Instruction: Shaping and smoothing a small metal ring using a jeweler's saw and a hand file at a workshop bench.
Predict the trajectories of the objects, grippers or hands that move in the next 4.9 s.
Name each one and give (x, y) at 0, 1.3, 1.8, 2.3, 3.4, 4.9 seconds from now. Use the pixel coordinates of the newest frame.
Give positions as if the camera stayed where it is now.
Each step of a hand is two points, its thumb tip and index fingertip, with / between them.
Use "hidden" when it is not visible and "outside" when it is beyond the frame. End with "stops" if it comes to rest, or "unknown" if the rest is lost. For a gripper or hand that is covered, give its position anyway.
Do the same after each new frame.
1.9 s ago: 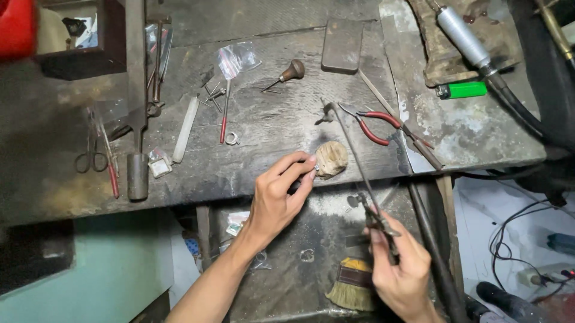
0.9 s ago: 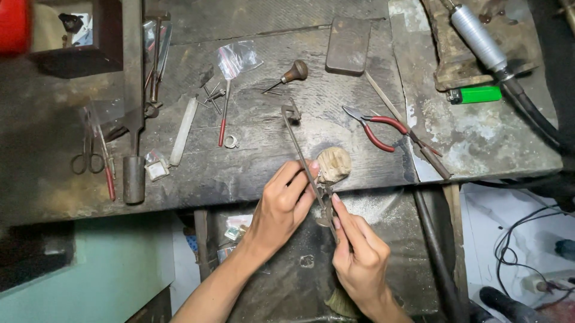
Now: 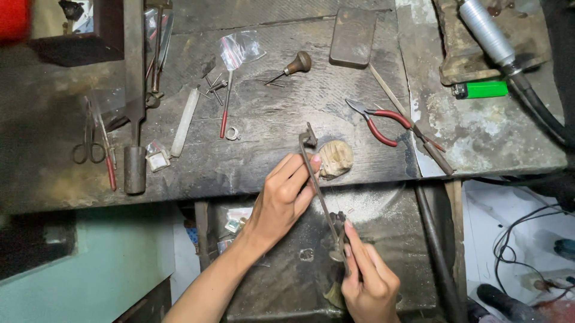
jeweler's saw: (329, 206) (321, 196) (316, 181) (321, 196) (323, 197) (320, 192)
right hand: (350, 248)/(347, 227) (345, 236)/(343, 215) (341, 221)/(338, 197) (352, 240)/(344, 216) (348, 237)/(346, 214) (350, 236)/(345, 210)

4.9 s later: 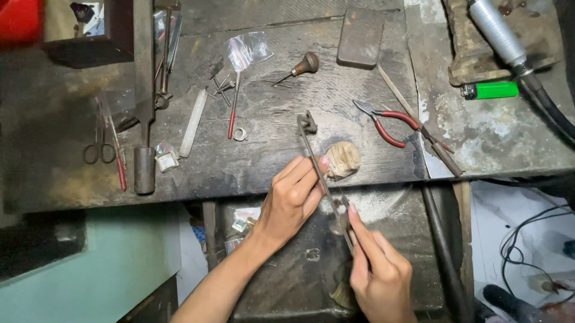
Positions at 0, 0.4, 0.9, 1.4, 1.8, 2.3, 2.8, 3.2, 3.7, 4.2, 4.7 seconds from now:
jeweler's saw: (328, 193) (334, 203) (324, 185) (330, 195) (327, 189) (356, 179) (364, 178) (364, 179) (357, 180) (324, 183) (320, 179)
small silver ring workpiece: (326, 174) (326, 175) (326, 174) (326, 174) (327, 174) (322, 165) (316, 166) (323, 169) (325, 169) (323, 170) (323, 174)
left hand: (327, 176)/(324, 170) (326, 175)/(324, 171) (323, 176)/(322, 174) (323, 175)/(324, 169) (325, 176)/(327, 164) (320, 172)/(321, 160) (316, 170)/(318, 159) (324, 172)/(323, 162) (322, 173)/(326, 162) (315, 169)/(318, 169) (316, 169)/(323, 166)
right hand: (358, 237)/(353, 211) (368, 249)/(358, 221) (354, 229)/(348, 202) (359, 238)/(353, 212) (354, 232)/(351, 205) (371, 236)/(372, 214) (365, 222)/(369, 202) (365, 223)/(358, 225) (364, 232)/(362, 216) (351, 222)/(350, 202) (348, 218)/(345, 198)

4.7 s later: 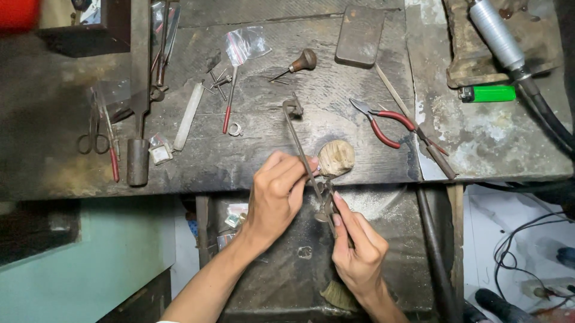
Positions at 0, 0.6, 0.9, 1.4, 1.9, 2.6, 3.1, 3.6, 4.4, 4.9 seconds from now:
jeweler's saw: (314, 178) (312, 178) (312, 178) (311, 182) (313, 180) (314, 184) (315, 181) (317, 190) (316, 186) (317, 197)
right hand: (339, 217)/(337, 197) (338, 215)/(337, 195) (339, 215)/(337, 195) (339, 220)/(337, 200) (340, 217)/(337, 199) (339, 222)/(338, 204) (340, 220)/(337, 201) (342, 229)/(339, 210) (341, 225)/(339, 204) (342, 236)/(341, 216)

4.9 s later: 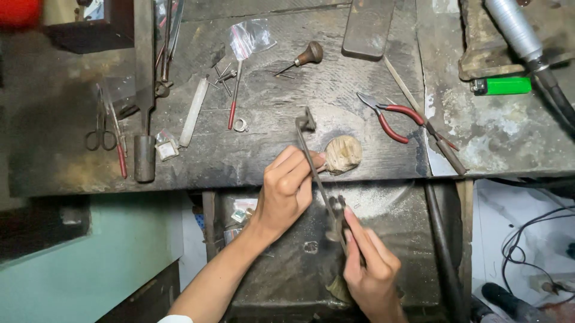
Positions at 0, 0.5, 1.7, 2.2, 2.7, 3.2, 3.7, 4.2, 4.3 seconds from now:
jeweler's saw: (323, 193) (321, 173) (325, 190) (331, 203) (357, 183) (356, 181) (325, 187) (318, 177) (318, 177)
left hand: (308, 163)/(323, 159) (311, 161)/(322, 160) (312, 161)/(321, 162) (306, 162)/(306, 166) (313, 164)/(307, 167) (320, 166)/(315, 156) (315, 166)/(319, 156) (320, 164)/(323, 155) (320, 165)/(323, 154)
right hand: (349, 232)/(347, 212) (343, 214)/(341, 192) (348, 230)/(348, 209) (354, 243)/(354, 222) (364, 237)/(371, 219) (366, 235)/(370, 216) (350, 226)/(350, 207) (345, 216)/(344, 196) (345, 215)/(344, 196)

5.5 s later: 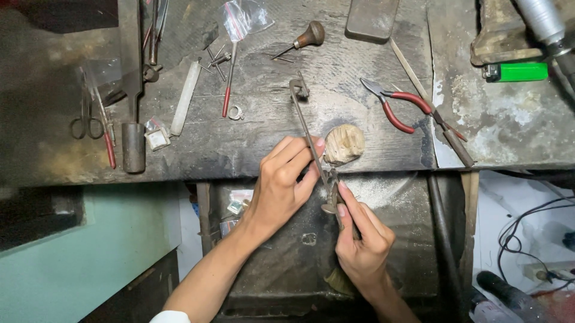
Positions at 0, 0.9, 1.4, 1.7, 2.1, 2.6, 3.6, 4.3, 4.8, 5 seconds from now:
jeweler's saw: (319, 164) (319, 173) (319, 173) (323, 188) (317, 162) (324, 192) (322, 184) (321, 169) (321, 167) (326, 183)
right hand: (343, 206)/(342, 186) (346, 216)/(343, 195) (345, 214)/(345, 192) (350, 223)/(347, 202) (343, 205)/(342, 183) (353, 234)/(353, 211) (351, 226)/(349, 203) (345, 213)/(342, 190) (345, 210)/(343, 186) (351, 227)/(348, 204)

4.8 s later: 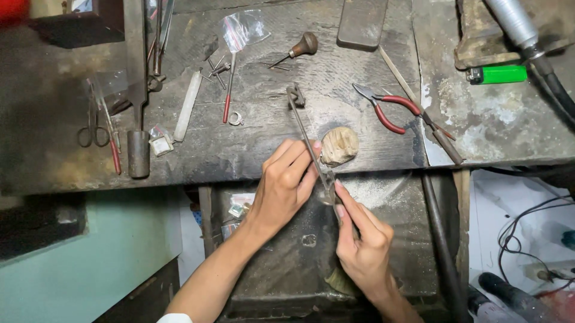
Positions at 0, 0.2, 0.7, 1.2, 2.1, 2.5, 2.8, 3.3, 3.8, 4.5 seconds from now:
jeweler's saw: (318, 168) (323, 183) (332, 198) (323, 183) (316, 171) (314, 169) (314, 168) (315, 166) (312, 167) (319, 174)
right hand: (342, 209)/(339, 185) (347, 224)/(344, 202) (356, 239)/(354, 218) (352, 222)/(352, 203) (346, 209)/(344, 189) (343, 206)/(341, 187) (343, 205)/(341, 187) (342, 203)/(341, 186) (343, 205)/(338, 185) (346, 212)/(344, 191)

